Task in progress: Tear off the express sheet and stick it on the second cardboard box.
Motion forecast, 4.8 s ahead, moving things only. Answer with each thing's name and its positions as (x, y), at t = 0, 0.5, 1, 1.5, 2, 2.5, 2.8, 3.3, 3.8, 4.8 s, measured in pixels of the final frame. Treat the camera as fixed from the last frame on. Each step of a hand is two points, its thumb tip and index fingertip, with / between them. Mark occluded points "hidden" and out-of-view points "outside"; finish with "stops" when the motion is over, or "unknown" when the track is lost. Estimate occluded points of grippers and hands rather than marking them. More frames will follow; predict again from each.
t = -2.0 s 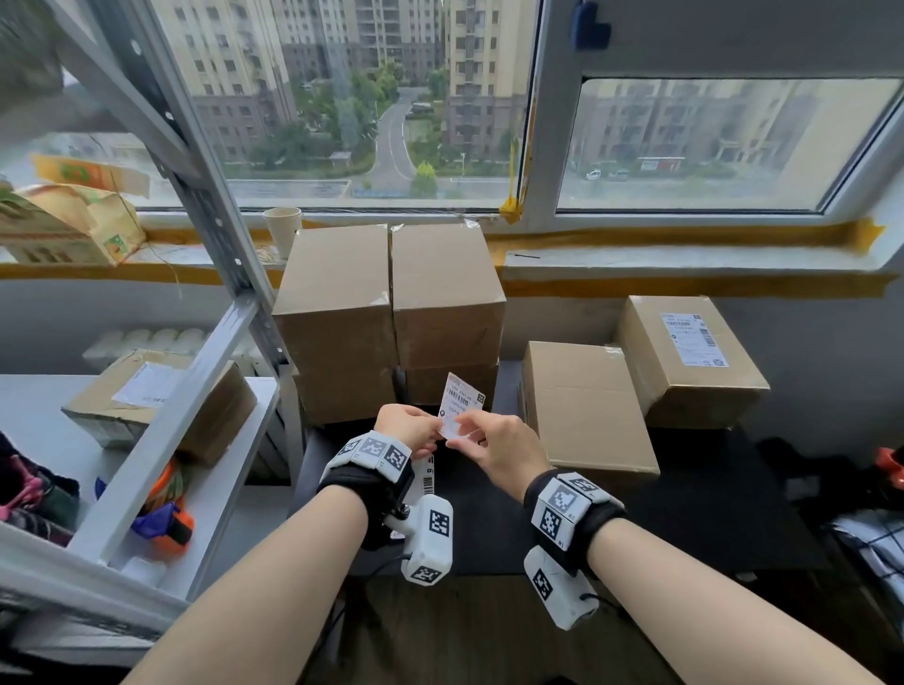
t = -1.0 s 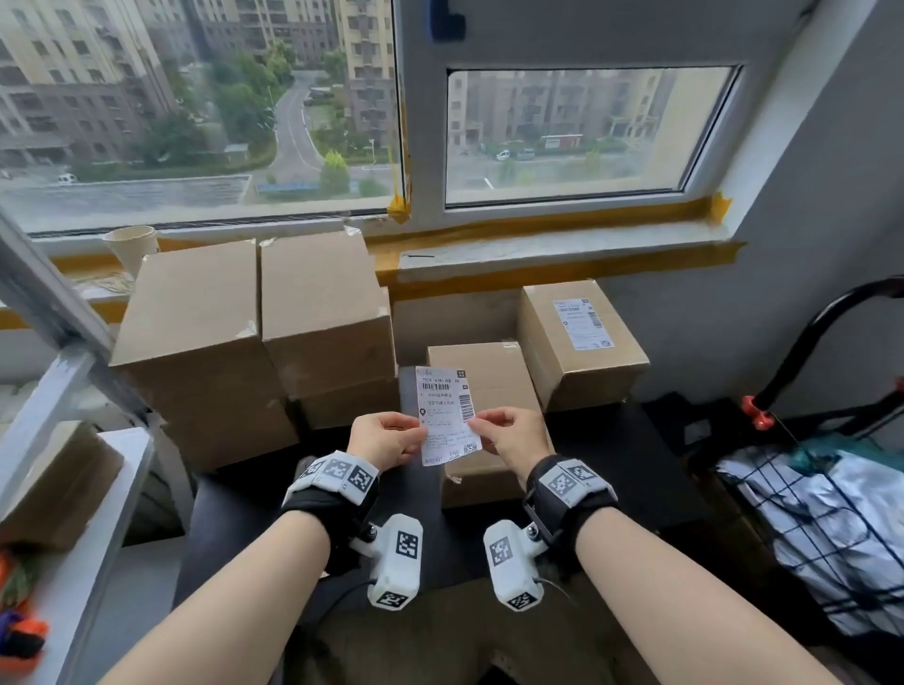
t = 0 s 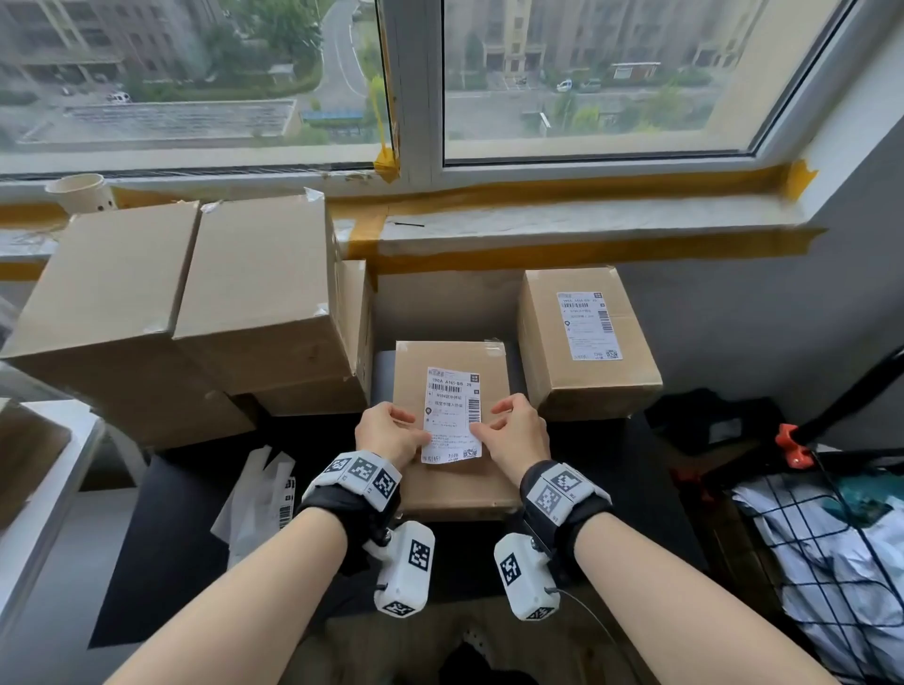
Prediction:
left hand: (431, 437)/(416, 424) (434, 440)/(417, 426) (434, 442)/(422, 430) (434, 499)/(419, 395) (435, 497)/(413, 393) (435, 495)/(403, 404) (426, 501)/(401, 408) (431, 512)/(402, 411) (429, 511)/(423, 425) (434, 462)/(400, 429)
right hand: (472, 421)/(493, 410) (470, 426)/(489, 411) (468, 414)/(485, 398) (425, 412)/(433, 372) (454, 430)/(468, 388) (442, 464)/(449, 418) (419, 490)/(425, 443) (473, 505)/(472, 460) (481, 510)/(480, 461) (474, 439)/(505, 439)

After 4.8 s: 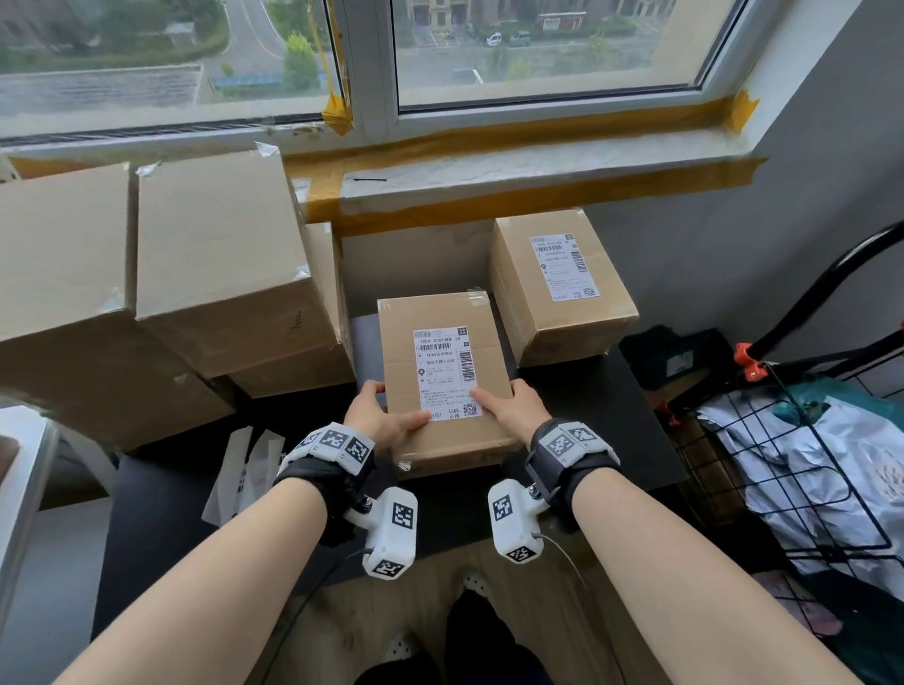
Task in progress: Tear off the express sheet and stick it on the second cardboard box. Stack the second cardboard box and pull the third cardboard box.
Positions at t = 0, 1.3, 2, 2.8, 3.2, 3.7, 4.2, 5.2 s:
brown cardboard box: (444, 381) (524, 235) (591, 225) (583, 230) stops
brown cardboard box: (230, 258) (230, 258) (230, 258) (230, 258) (230, 258) (230, 258) (232, 257) (307, 223)
white printed shipping label: (446, 373) (529, 206) (594, 194) stops
left hand: (433, 416)/(392, 391) (460, 281)/(453, 233) (556, 248)/(535, 220) (515, 202)/(490, 198) (344, 217)/(335, 220) (142, 306)/(156, 280) (155, 313)/(159, 295) (228, 279)/(200, 225)
right hand: (469, 389)/(496, 387) (592, 282)/(595, 225) (661, 237)/(649, 202) (598, 199)/(592, 201) (432, 220)/(439, 206) (269, 271)/(279, 245) (270, 269)/(303, 230) (372, 286)/(382, 215)

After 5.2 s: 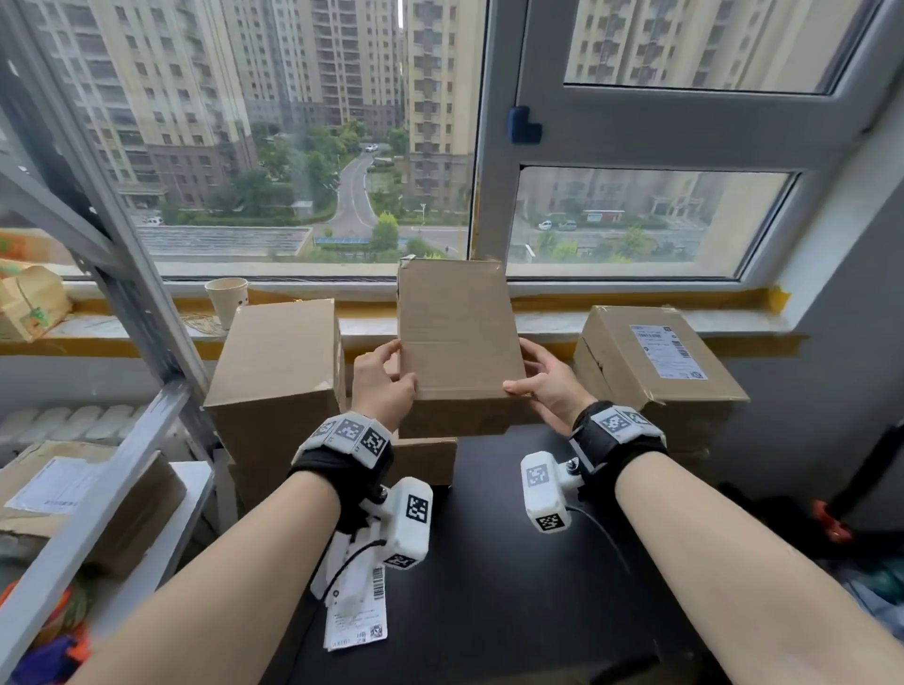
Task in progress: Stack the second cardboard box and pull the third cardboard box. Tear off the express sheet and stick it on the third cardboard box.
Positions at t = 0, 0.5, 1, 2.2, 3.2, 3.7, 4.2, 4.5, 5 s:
brown cardboard box: (458, 346) (539, 429) (545, 499) (532, 505) stops
white printed shipping label: (357, 605) (357, 605) (357, 605) (357, 605) (357, 605) (359, 593) (369, 550) (387, 543) (409, 543)
left hand: (415, 375)/(401, 340) (496, 457)/(485, 420) (502, 534)/(494, 489) (427, 533)/(426, 516) (330, 650)/(335, 608) (330, 625)/(333, 615) (359, 534)/(367, 554) (370, 510)/(373, 537) (382, 540)/(391, 547)
right hand: (504, 393)/(511, 346) (596, 479)/(598, 422) (607, 553)/(602, 495) (512, 523)/(511, 502) (366, 649)/(363, 602) (363, 616)/(371, 617) (385, 544)/(381, 539) (403, 532)/(392, 532) (405, 558)/(402, 545)

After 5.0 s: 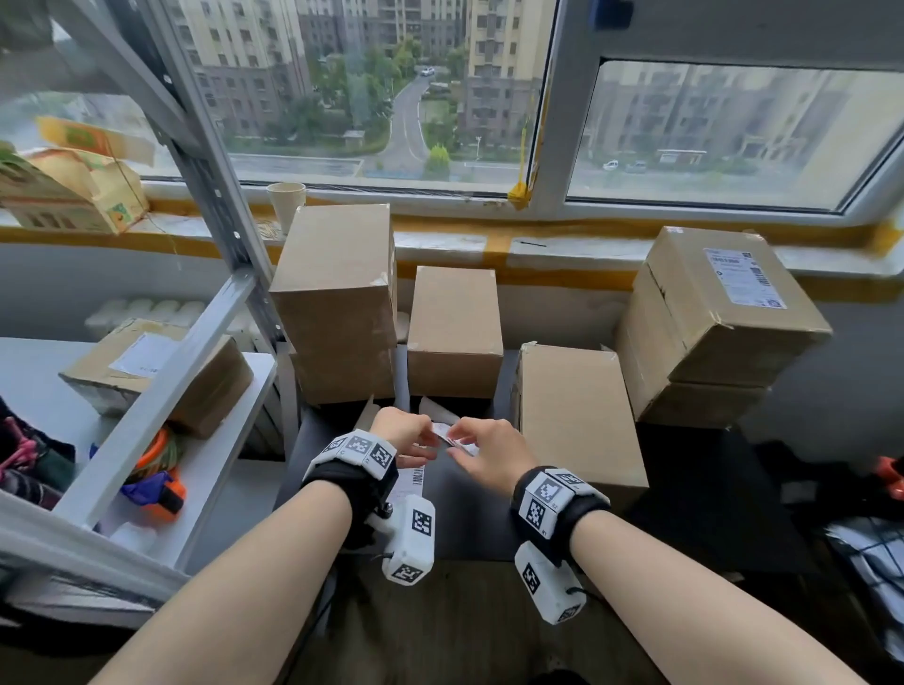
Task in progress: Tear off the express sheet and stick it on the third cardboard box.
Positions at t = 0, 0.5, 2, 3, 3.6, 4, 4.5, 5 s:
white printed shipping label: (452, 436) (447, 447) (500, 378) (509, 389) (521, 371) (568, 390) (573, 409) (574, 413)
translucent label backing sheet: hidden hidden (424, 448) hidden hidden (389, 434) stops
left hand: (428, 429)/(436, 436) (454, 410)/(456, 425) (390, 470)/(392, 471) (488, 360)/(491, 382) (505, 382)/(506, 387) (545, 391)/(544, 396) (558, 417)/(557, 417) (559, 415)/(555, 420)
right hand: (449, 446)/(446, 436) (451, 420)/(444, 422) (524, 354)/(523, 358) (514, 369)/(510, 368) (520, 408)/(527, 397) (590, 398)/(597, 397) (595, 411)/(600, 412) (596, 413)/(609, 411)

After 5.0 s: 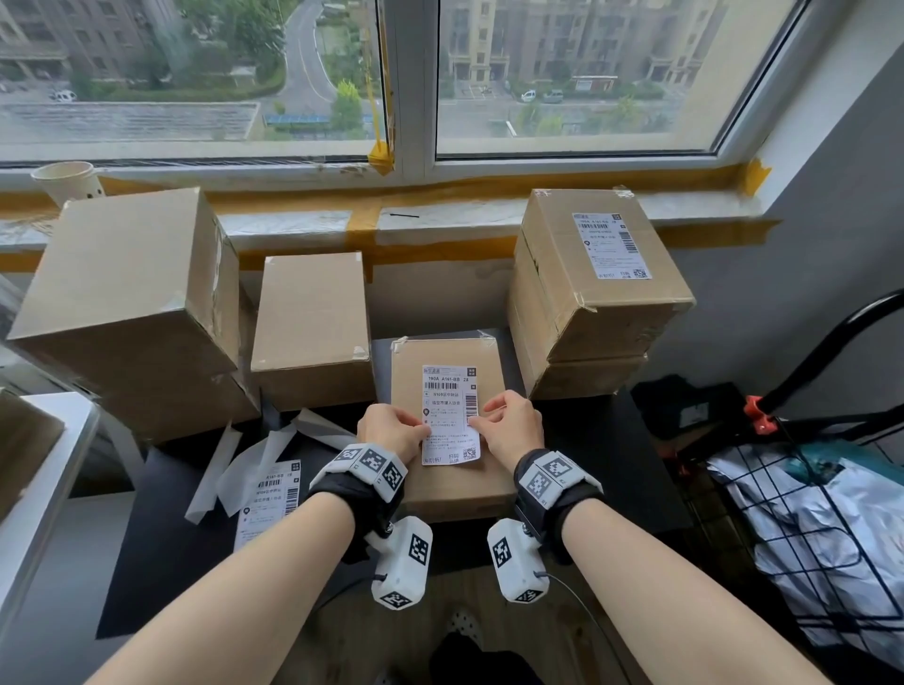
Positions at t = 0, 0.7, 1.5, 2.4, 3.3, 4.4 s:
left hand: (431, 424)/(427, 429) (427, 427)/(412, 422) (423, 471)/(400, 408) (417, 491)/(396, 409) stops
right hand: (470, 415)/(484, 411) (473, 410)/(490, 401) (419, 413)/(419, 378) (451, 502)/(444, 456) (467, 426)/(470, 393) (436, 492)/(423, 448)

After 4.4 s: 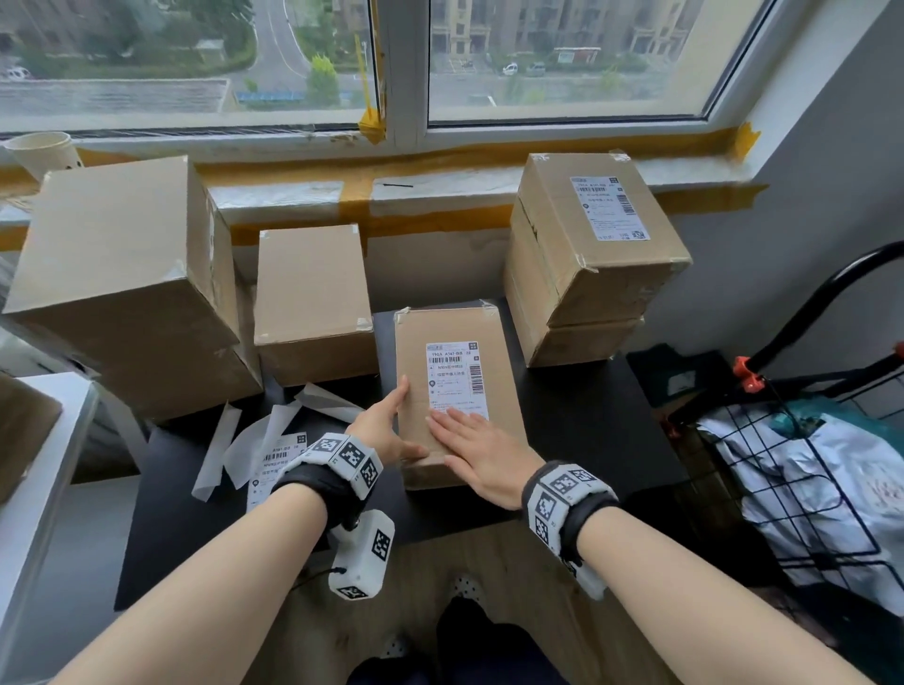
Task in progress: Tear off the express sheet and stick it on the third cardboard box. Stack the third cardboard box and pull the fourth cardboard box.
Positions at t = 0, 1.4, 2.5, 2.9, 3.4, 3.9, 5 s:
brown cardboard box: (456, 393) (465, 306) (473, 299) stops
brown cardboard box: (314, 301) (314, 301) (314, 301) (314, 301) (324, 305) (352, 337) (353, 338)
white printed shipping label: (456, 381) (465, 291) (470, 285) stops
left hand: (425, 455)/(398, 375) (440, 349)/(418, 307) (337, 317)/(335, 297) (277, 338)/(263, 321) (272, 355)/(268, 351) (300, 389)/(295, 380) (231, 513)/(242, 500)
right hand: (445, 453)/(430, 413) (476, 323)/(492, 292) (441, 314)/(440, 298) (358, 317)/(373, 290) (371, 339)/(377, 303) (398, 370)/(403, 333) (289, 495)/(284, 474)

